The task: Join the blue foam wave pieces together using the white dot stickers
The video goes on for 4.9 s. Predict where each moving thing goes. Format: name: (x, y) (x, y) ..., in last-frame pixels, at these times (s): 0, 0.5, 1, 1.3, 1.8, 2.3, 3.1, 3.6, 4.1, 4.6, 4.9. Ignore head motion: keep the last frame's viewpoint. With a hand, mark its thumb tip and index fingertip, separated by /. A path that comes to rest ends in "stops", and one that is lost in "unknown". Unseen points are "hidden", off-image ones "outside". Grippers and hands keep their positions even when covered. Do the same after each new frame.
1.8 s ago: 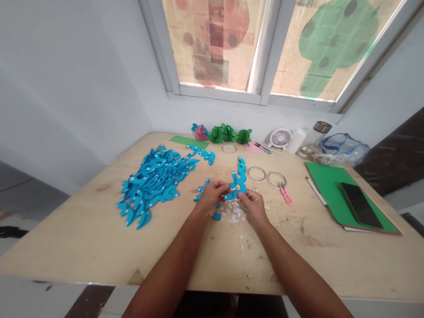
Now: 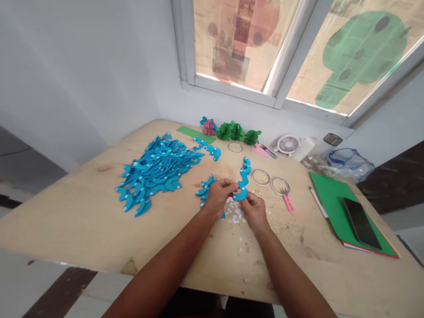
right hand: (240, 198)/(240, 206) (239, 198)/(239, 205) (239, 198)/(239, 206) (239, 199)/(239, 207) (239, 199)/(238, 203) (241, 196)/(239, 197) (246, 195)/(246, 191) (247, 194)/(246, 195) (247, 195)/(244, 198) stops

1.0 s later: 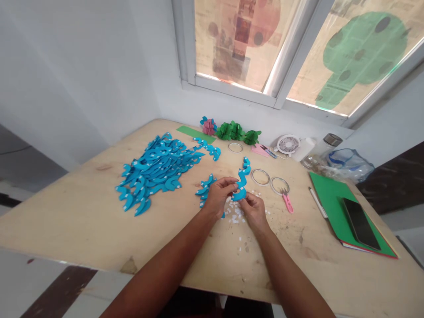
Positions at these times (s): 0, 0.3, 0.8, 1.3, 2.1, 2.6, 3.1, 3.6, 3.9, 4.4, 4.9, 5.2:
right hand: (239, 198)/(239, 206) (239, 199)/(239, 207) (239, 198)/(238, 203) (241, 196)/(239, 197) (246, 195)/(246, 191) (247, 194)/(245, 195) stops

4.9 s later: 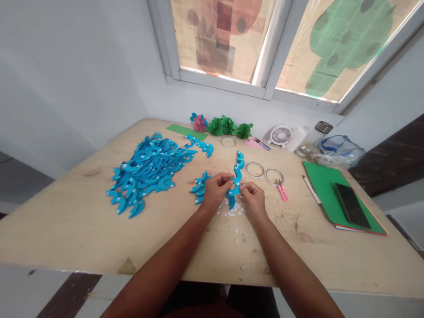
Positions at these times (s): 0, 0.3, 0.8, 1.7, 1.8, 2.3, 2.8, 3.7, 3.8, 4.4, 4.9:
right hand: (240, 188)/(240, 190) (240, 187)/(241, 190) (240, 187)/(242, 184) (239, 187)/(238, 191) (238, 187)/(238, 192) (234, 192)/(234, 196) stops

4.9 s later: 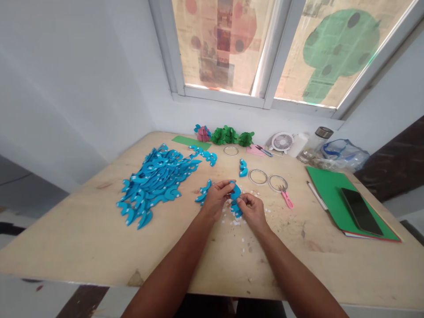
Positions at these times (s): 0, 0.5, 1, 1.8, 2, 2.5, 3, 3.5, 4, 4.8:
chain of blue foam wave pieces: (235, 193) (232, 195) (241, 191) (244, 195) (243, 197) (240, 198) (237, 200) (236, 200) (236, 200) (239, 196)
left hand: (235, 185)/(235, 183) (231, 186)/(227, 189) (240, 190)/(239, 188) (245, 196)/(243, 197) (242, 193)/(241, 188) (239, 192)/(242, 189) (235, 192)/(238, 193) (233, 190)/(235, 193) (233, 190)/(234, 194) (233, 192)/(235, 198)
right hand: (238, 200)/(237, 204) (236, 203)/(236, 207) (242, 196)/(241, 200) (246, 193)/(243, 194) (245, 194)/(243, 195) (243, 197)/(240, 192) (242, 200)/(236, 195) (241, 201)/(236, 196) (240, 201)/(235, 197) (243, 196)/(241, 193)

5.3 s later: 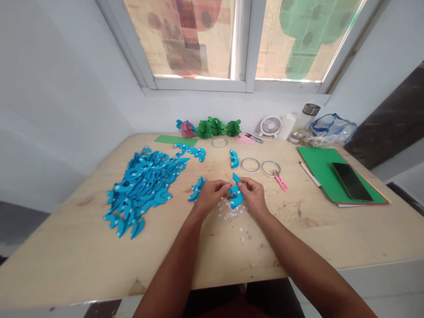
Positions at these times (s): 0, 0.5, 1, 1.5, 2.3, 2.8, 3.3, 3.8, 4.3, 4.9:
left hand: (230, 187)/(233, 192) (233, 184)/(233, 189) (236, 188)/(234, 181) (235, 188)/(234, 183) (233, 184)/(233, 186) (230, 183)/(229, 184) (230, 183)/(230, 184) (233, 186)/(234, 187) stops
right hand: (238, 184)/(236, 182) (238, 183)/(235, 184) (239, 183)/(238, 186) (238, 184)/(238, 187) (238, 184)/(237, 185) (235, 186)/(235, 186) (239, 186)/(237, 187) (236, 188)/(238, 193) stops

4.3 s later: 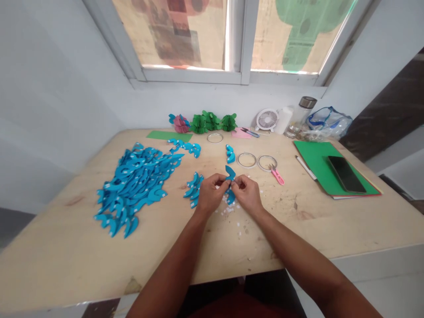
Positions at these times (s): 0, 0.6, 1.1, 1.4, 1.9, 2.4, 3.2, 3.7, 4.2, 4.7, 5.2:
chain of blue foam wave pieces: (231, 178) (230, 179) (231, 180) (230, 180) (230, 180) (229, 179) (225, 177) (221, 175) (232, 171) (235, 168) (239, 165)
left hand: (230, 183)/(231, 183) (230, 183)/(230, 183) (232, 184)/(231, 185) (230, 182)/(230, 184) (230, 182)/(230, 183) (229, 182)/(230, 182) (225, 176)/(224, 178) (220, 173)/(219, 177) (230, 180)/(232, 179) (231, 182)/(232, 179) (234, 182)/(233, 180)
right hand: (234, 185)/(235, 189) (234, 185)/(233, 188) (235, 187)/(234, 188) (235, 184)/(233, 188) (234, 183)/(233, 187) (233, 182)/(232, 186) (234, 183)/(234, 190) (234, 179)/(232, 182) (236, 177)/(237, 180) (234, 179)/(234, 181) (237, 177)/(236, 177)

